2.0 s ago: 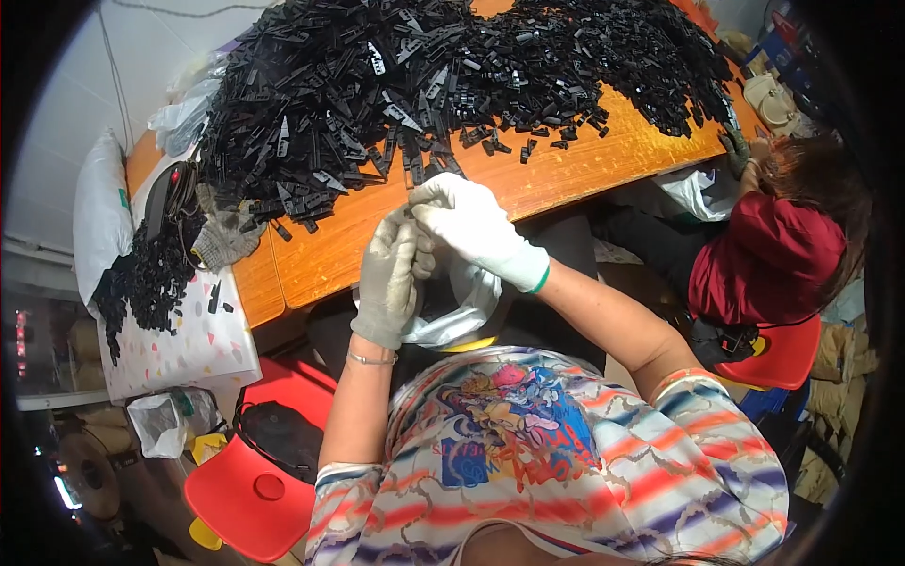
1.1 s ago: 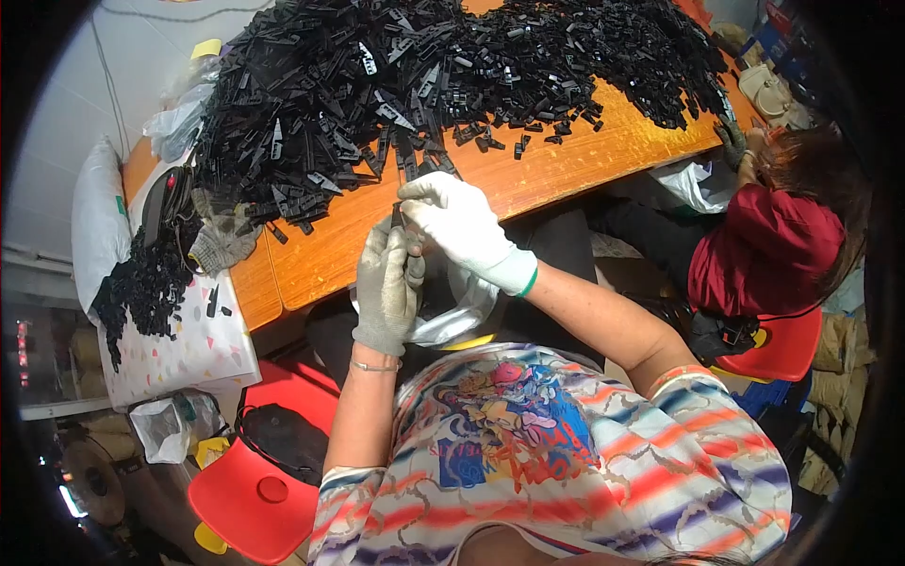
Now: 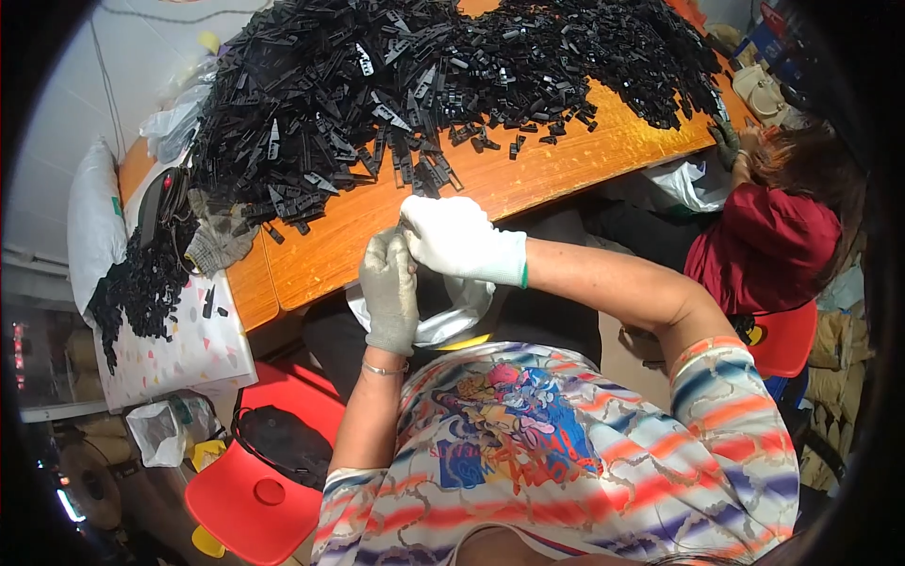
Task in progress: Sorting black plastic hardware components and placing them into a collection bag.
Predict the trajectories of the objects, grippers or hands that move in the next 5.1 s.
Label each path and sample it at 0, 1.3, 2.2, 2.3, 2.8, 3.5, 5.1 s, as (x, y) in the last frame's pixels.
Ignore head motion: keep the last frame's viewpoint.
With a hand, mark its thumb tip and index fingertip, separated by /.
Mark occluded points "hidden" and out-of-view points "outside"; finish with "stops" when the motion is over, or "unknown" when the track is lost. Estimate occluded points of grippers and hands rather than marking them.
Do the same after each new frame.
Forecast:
black tapered plastic piece: (403, 228) (421, 251) hidden hidden hidden hidden hidden
black tapered plastic piece: hidden (419, 194) (413, 172) (414, 167) (393, 174) (395, 195) (423, 251)
left hand: (396, 234)/(407, 235) (409, 268)/(425, 276) (419, 201)/(423, 192) (419, 199)/(422, 191) (402, 183)/(395, 172) (394, 210)/(404, 202) (418, 257)/(430, 258)
right hand: (410, 230)/(413, 220) (413, 264)/(427, 275) (479, 136)/(481, 131) (479, 138)/(476, 132) (466, 155)/(463, 151) (410, 187)/(410, 174) (420, 244)/(426, 247)

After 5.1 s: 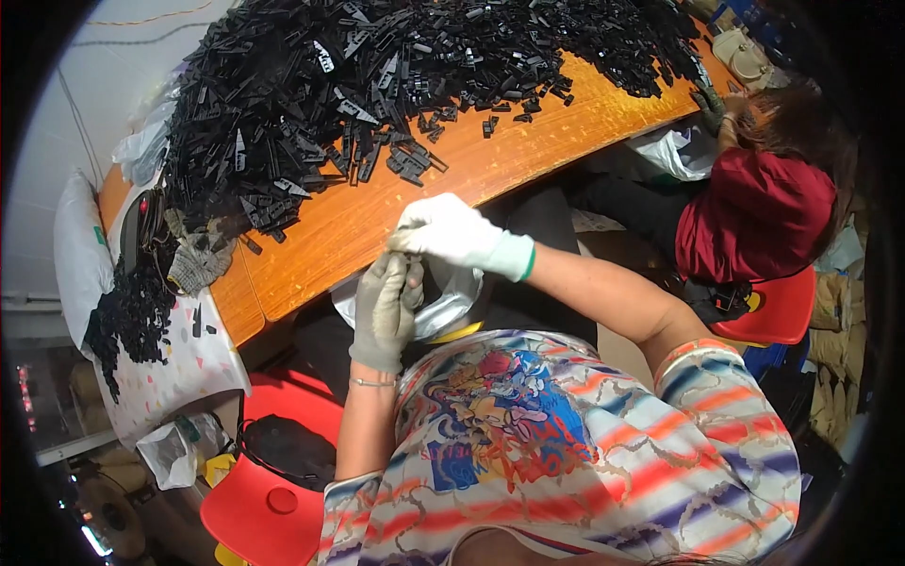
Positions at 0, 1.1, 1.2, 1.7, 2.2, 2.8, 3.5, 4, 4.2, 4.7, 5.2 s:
black tapered plastic piece: hidden (402, 177) (401, 182) (394, 184) (387, 212) (388, 207) (395, 213) (409, 199) (417, 193) (411, 251) hidden
left hand: (396, 255)/(409, 255) (393, 188)/(396, 176) (392, 190)/(390, 181) (389, 193)/(384, 180) (374, 214)/(391, 203) (381, 214)/(391, 199) (389, 220)/(399, 216) (402, 194)/(411, 209) (405, 202)/(420, 213) (400, 250)/(418, 257) (386, 274)/(379, 256)
right hand: (396, 242)/(404, 244) (482, 144)/(484, 145) (486, 149)/(485, 150) (486, 154)/(485, 150) (430, 190)/(430, 189) (405, 194)/(394, 180) (407, 221)/(410, 210) (415, 203)/(418, 197) (425, 182)/(424, 170) (396, 233)/(412, 237) (495, 129)/(489, 119)

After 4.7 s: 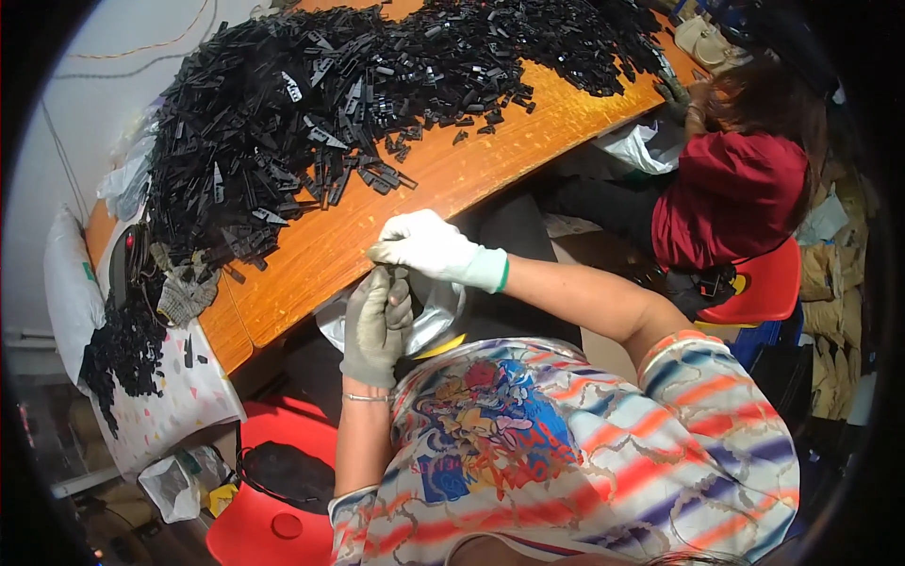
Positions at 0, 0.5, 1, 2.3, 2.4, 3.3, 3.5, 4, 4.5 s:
black tapered plastic piece: (373, 181) (373, 181) (381, 179) (373, 209) (373, 209) (372, 204) (371, 204) (379, 209) (385, 216)
left hand: (377, 267)/(394, 272) (366, 292)/(358, 275) (378, 192)/(371, 185) (357, 208)/(376, 204) (358, 207)/(377, 204) (364, 212)/(378, 206) (364, 214)/(378, 209) (372, 216)/(381, 212) (375, 210)/(389, 224)
right hand: (371, 251)/(388, 253) (461, 140)/(455, 132) (453, 152)/(459, 147) (393, 189)/(387, 180) (389, 188)/(383, 179) (389, 197)/(383, 180) (387, 198)/(381, 180) (386, 212)/(385, 198) (391, 223)/(394, 216)

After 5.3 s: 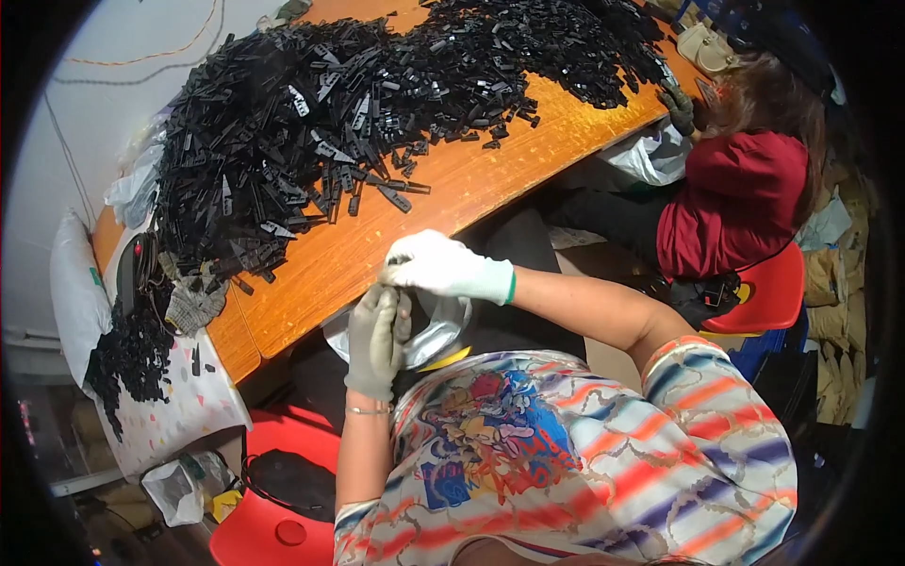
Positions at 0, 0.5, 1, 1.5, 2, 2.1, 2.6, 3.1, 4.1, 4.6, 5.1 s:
black tapered plastic piece: (394, 198) (394, 198) (378, 199) (393, 219) (381, 227) (384, 228) (383, 224) (394, 228) hidden hidden hidden
black tapered plastic piece: (409, 187) (409, 187) (409, 187) (409, 187) (409, 187) (409, 187) (409, 187) (409, 187) (409, 187) (397, 176) (387, 185)
left hand: (388, 290)/(398, 295) (381, 260)/(376, 242) (397, 209)/(377, 204) (392, 234)/(388, 211) (369, 223)/(388, 215) (370, 222)/(390, 216) (379, 229)/(390, 222) (386, 228)/(397, 233) (389, 308)/(384, 294) (403, 197)/(397, 180) (382, 199)/(380, 187)
right hand: (386, 275)/(393, 271) (486, 147)/(478, 138) (478, 151)/(482, 147) (406, 209)/(400, 207) (401, 201)/(394, 194) (398, 200)/(392, 195) (393, 212)/(388, 201) (397, 234)/(402, 228) (404, 264)/(408, 262) (397, 177)/(404, 171) (432, 162)/(428, 164)

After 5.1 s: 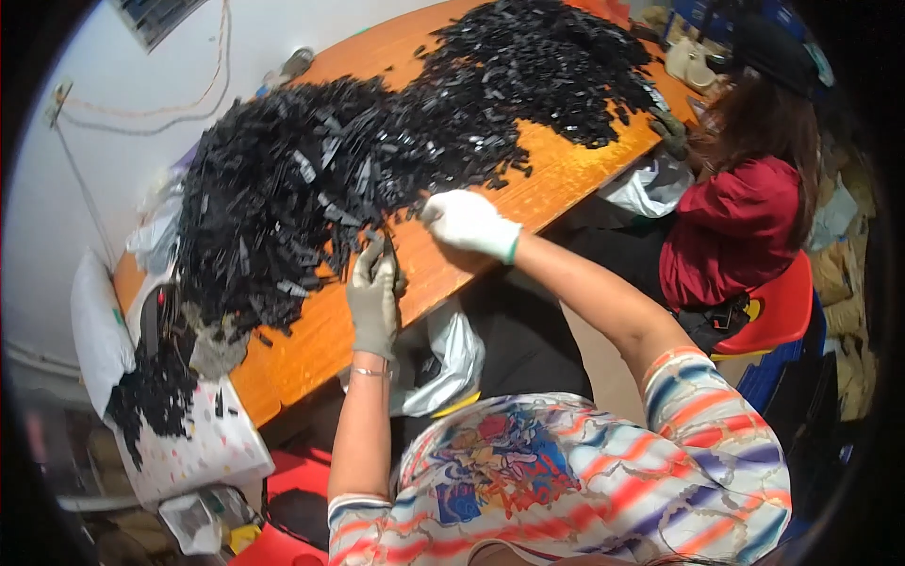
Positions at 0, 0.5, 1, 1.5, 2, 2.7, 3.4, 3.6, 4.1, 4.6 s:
black tapered plastic piece: (389, 248) (370, 279) (365, 270) (378, 276) (389, 269) (406, 336) hidden hidden hidden hidden
black tapered plastic piece: hidden hidden hidden (361, 262) (361, 262) (361, 262) (360, 245) (362, 252) (364, 285) (368, 284)
small black plastic clip: (423, 209) (365, 239) (365, 239) hidden hidden hidden hidden hidden hidden hidden
left hand: (387, 258)/(386, 245) (366, 275)/(386, 271) (371, 274)/(386, 268) (380, 275)/(394, 274) (381, 261)/(397, 273) (407, 339)/(421, 340) (368, 256)/(354, 252) (364, 261)/(355, 257) (362, 289)/(371, 280) (369, 292)/(374, 283)
right hand: (433, 219)/(430, 220) (381, 243)/(376, 239) (382, 250)/(379, 241) (390, 273)/(394, 266) (395, 262)/(398, 257) (406, 322)/(417, 319) (414, 219)/(417, 213) (415, 230)/(420, 230) (380, 263)/(379, 256) (380, 276)/(379, 265)

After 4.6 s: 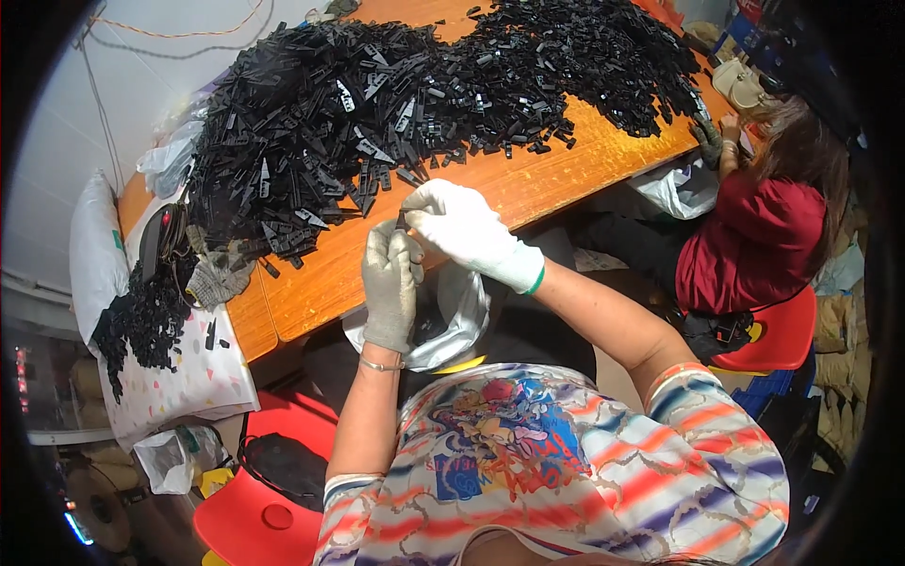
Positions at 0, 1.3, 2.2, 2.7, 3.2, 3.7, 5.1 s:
black tapered plastic piece: (402, 222) (420, 267) hidden hidden hidden hidden hidden
black tapered plastic piece: (410, 177) (410, 177) (420, 174) (407, 205) (402, 210) (406, 212) (419, 214)
left hand: (399, 232)/(405, 224) (412, 272)/(426, 278) (408, 192)/(406, 189) (400, 213)/(395, 201) (415, 214)/(407, 203) (391, 208)/(409, 204) (411, 210)/(424, 225)
right hand: (414, 217)/(414, 206) (414, 255)/(419, 256) (443, 170)/(446, 167) (446, 183)/(450, 180) (423, 198)/(433, 192) (419, 199)/(411, 194) (421, 220)/(426, 213)

